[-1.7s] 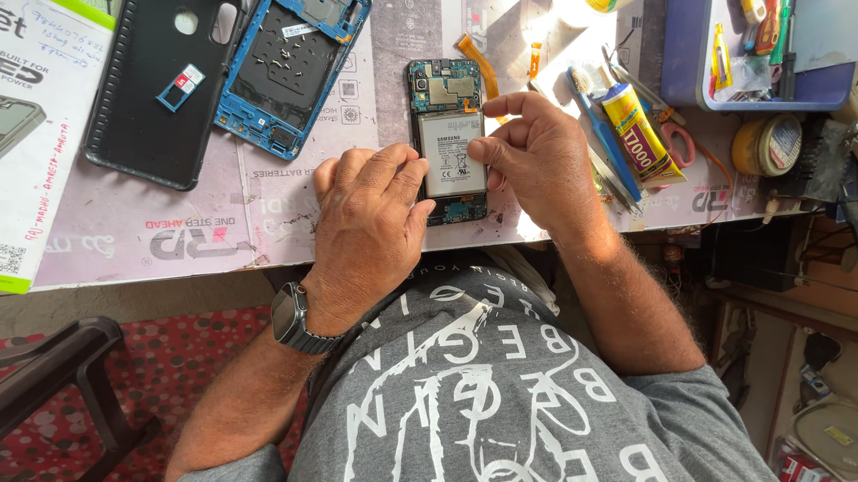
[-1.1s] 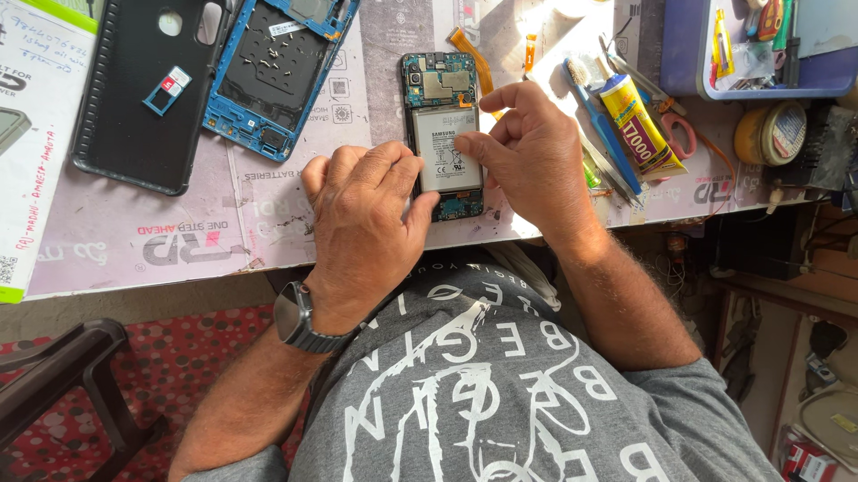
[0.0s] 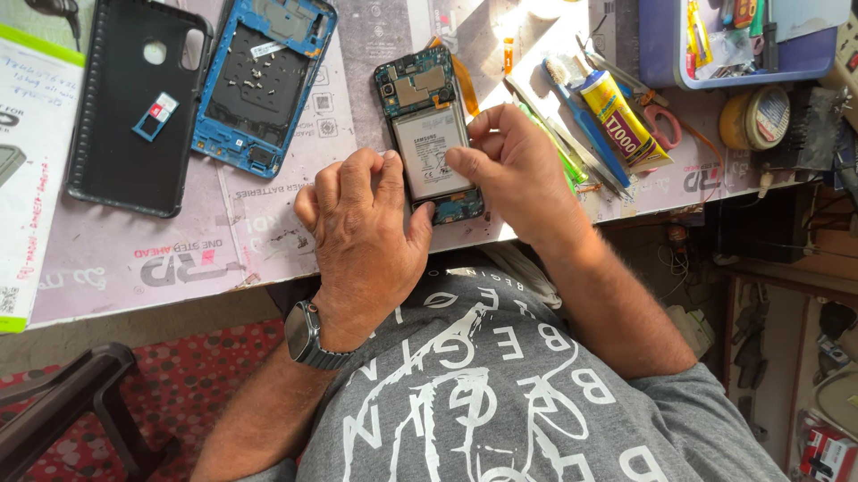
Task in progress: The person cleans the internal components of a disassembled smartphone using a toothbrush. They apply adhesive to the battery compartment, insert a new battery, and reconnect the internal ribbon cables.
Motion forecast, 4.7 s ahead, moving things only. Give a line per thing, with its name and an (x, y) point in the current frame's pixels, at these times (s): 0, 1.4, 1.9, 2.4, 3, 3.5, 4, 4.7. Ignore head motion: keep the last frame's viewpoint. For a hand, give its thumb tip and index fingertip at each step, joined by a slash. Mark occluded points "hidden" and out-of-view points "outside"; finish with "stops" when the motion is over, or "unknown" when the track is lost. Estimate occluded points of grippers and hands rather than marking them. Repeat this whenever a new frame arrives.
opened smartphone with battery: (429, 138) (428, 172) (440, 180) (437, 185) (424, 164) (431, 168) (422, 157) (389, 150)
left hand: (430, 212)/(393, 155) (419, 189)/(413, 152) (427, 201)/(410, 184) (425, 203)/(404, 192) (414, 205)/(395, 165) (417, 196)/(404, 174) (419, 181)/(421, 148) (328, 112)/(408, 97)
right hand: (450, 151)/(465, 134) (456, 201)/(453, 181) (458, 203)/(447, 174) (463, 200)/(452, 179) (451, 210)/(442, 168) (455, 188)/(444, 174) (454, 179)/(438, 163) (420, 213)/(414, 200)

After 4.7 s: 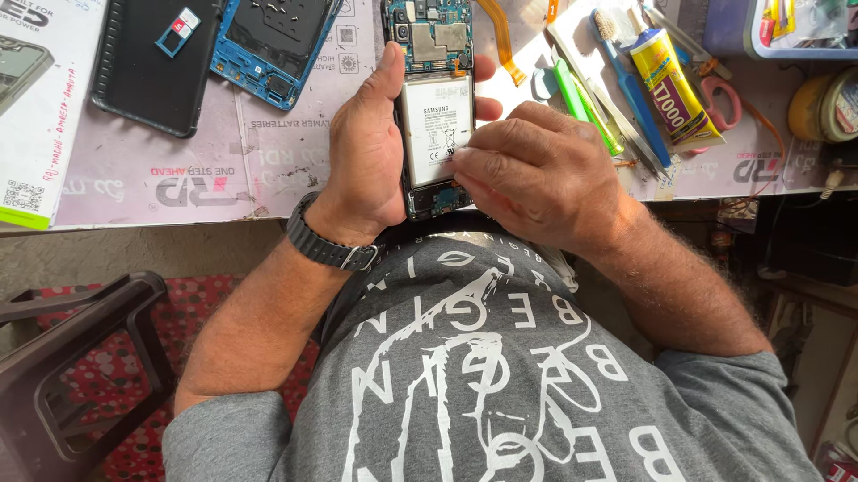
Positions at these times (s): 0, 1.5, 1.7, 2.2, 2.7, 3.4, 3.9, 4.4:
opened smartphone with battery: (434, 104) (432, 108) (438, 118) (467, 121) (460, 108) (478, 143) (474, 159) (472, 167)
left hand: (377, 55)/(461, 49) (381, 56)/(455, 61) (388, 63)/(475, 76) (457, 110)/(480, 81) (459, 143)/(460, 115) (465, 163)/(461, 143) (461, 186)/(450, 171) (462, 188)/(449, 179)
right hand: (458, 175)/(456, 159) (462, 193)/(460, 180) (483, 149)/(492, 134) (486, 137)/(480, 121) (484, 168)/(476, 124) (500, 146)/(489, 124) (500, 167)/(487, 147) (506, 173)/(486, 144)

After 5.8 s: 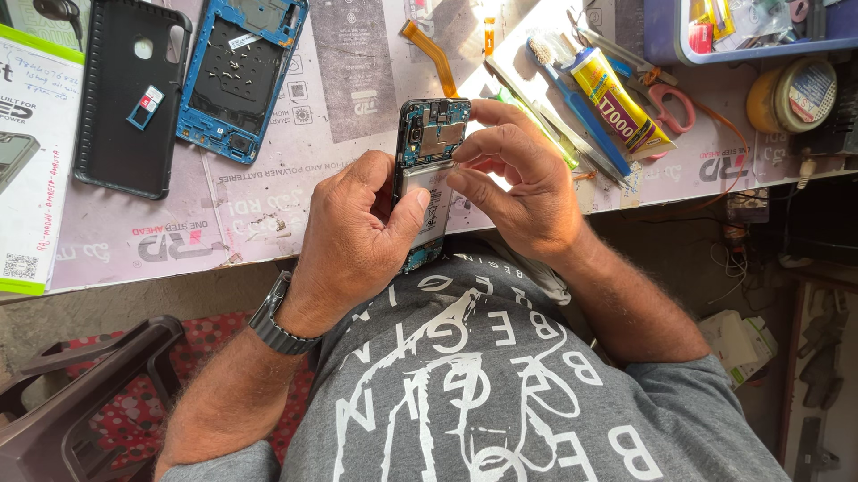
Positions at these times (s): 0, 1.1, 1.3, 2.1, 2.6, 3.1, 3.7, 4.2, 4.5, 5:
opened smartphone with battery: (428, 182) (373, 163) (363, 152) (362, 155) (362, 155) (362, 155) (383, 144) (376, 137) (380, 132) (387, 112)
blue toothbrush: (583, 112) (583, 112) (599, 99) outside outside (642, 31) (473, 121) (487, 136) (477, 151) (462, 138)
left hand: (421, 191)/(396, 199) (369, 157)/(356, 160) (359, 146)/(331, 151) outside outside outside (409, 157)/(391, 132) (410, 153)/(402, 136) (409, 146)/(404, 141) (413, 142)/(412, 142)
right hand: (452, 183)/(457, 154) (606, 113)/(620, 94) (614, 113)/(626, 102) (646, 5)/outside outside (600, 95)/(647, 36) (478, 147)/(474, 113) (496, 161)/(495, 125) (494, 176)/(486, 142) (505, 168)/(479, 132)

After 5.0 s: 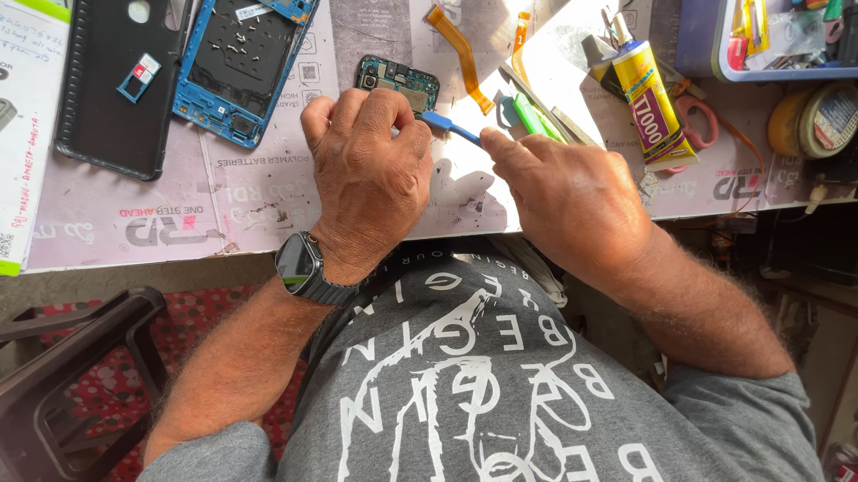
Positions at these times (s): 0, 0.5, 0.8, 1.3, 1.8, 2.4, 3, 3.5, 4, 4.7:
opened smartphone with battery: (398, 107) (402, 102) (401, 101) (403, 130) (386, 137) (391, 135) (448, 130) (420, 129) (438, 117) (452, 122)
blue toothbrush: (475, 139) (485, 134) (480, 139) (520, 110) (518, 138) (501, 141) (531, 194) (527, 213) (559, 164) (525, 188)
left hand: (423, 139)/(422, 139) (428, 141)/(426, 144) (427, 139)/(424, 142) (428, 154)/(406, 131) (434, 182)/(399, 122) (411, 166)/(342, 69) (425, 168)/(447, 130) (424, 144)/(420, 152) (445, 148)/(435, 129) (446, 151)/(438, 137)
right hand: (514, 171)/(491, 133) (528, 168)/(494, 128) (521, 165)/(494, 130) (529, 140)/(529, 101) (527, 166)/(529, 132) (517, 163)/(500, 137) (535, 226)/(543, 188) (531, 240)/(537, 205) (575, 190)/(580, 161) (543, 207)/(541, 181)

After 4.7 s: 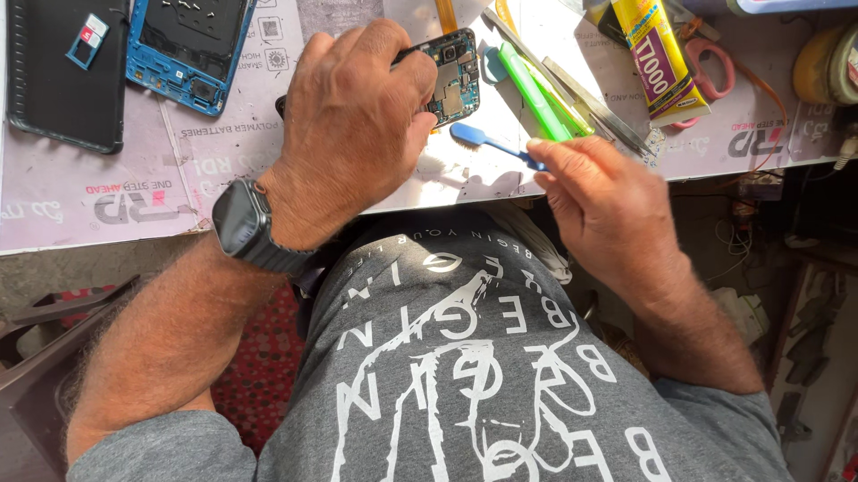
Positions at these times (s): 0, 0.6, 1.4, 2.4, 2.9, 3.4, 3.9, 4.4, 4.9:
opened smartphone with battery: (436, 83) (422, 71) (410, 65) stops
blue toothbrush: (516, 154) (493, 145) (481, 134) (482, 137) (480, 140) (480, 140) (484, 135) (481, 143) (487, 136)
left hand: (430, 116)/(419, 99) (414, 99)/(392, 87) (414, 103)/(383, 92) stops
right hand: (537, 174)/(534, 146) (513, 169)/(509, 142) (504, 158)/(498, 137) (501, 163)/(498, 140) (504, 164)/(495, 142) (502, 163)/(497, 143) (502, 162)/(499, 141) (499, 164)/(496, 145) (504, 158)/(501, 140)

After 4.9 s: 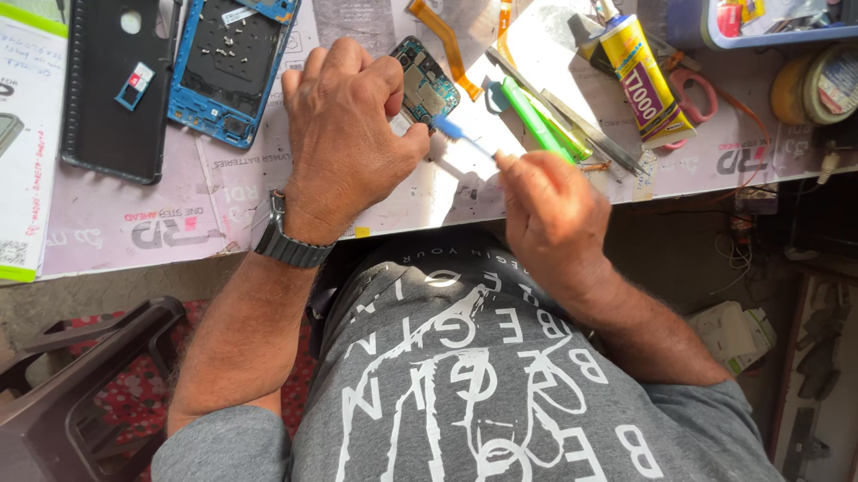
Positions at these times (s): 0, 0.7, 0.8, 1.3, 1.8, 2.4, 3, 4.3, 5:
opened smartphone with battery: (418, 88) (417, 88) (420, 88) (420, 87) (419, 87) (414, 89) (418, 90) (432, 177) (426, 179)
blue toothbrush: (487, 153) (491, 150) (483, 154) (482, 157) (482, 158) (486, 150) (588, 95) stops
left hand: (413, 124)/(388, 122) (412, 122)/(387, 120) (412, 122)/(389, 121) (413, 123)/(388, 121) (412, 123)/(387, 121) (411, 123)/(386, 121) (412, 123)/(388, 112) (422, 168)/(409, 118) (431, 150)/(401, 108)
right hand: (503, 172)/(500, 156) (499, 174)/(498, 157) (499, 174)/(498, 157) (502, 174)/(498, 158) (501, 174)/(500, 157) (503, 176)/(496, 159) (605, 124)/(609, 105) (471, 152)/(457, 137) (456, 163)/(446, 144)

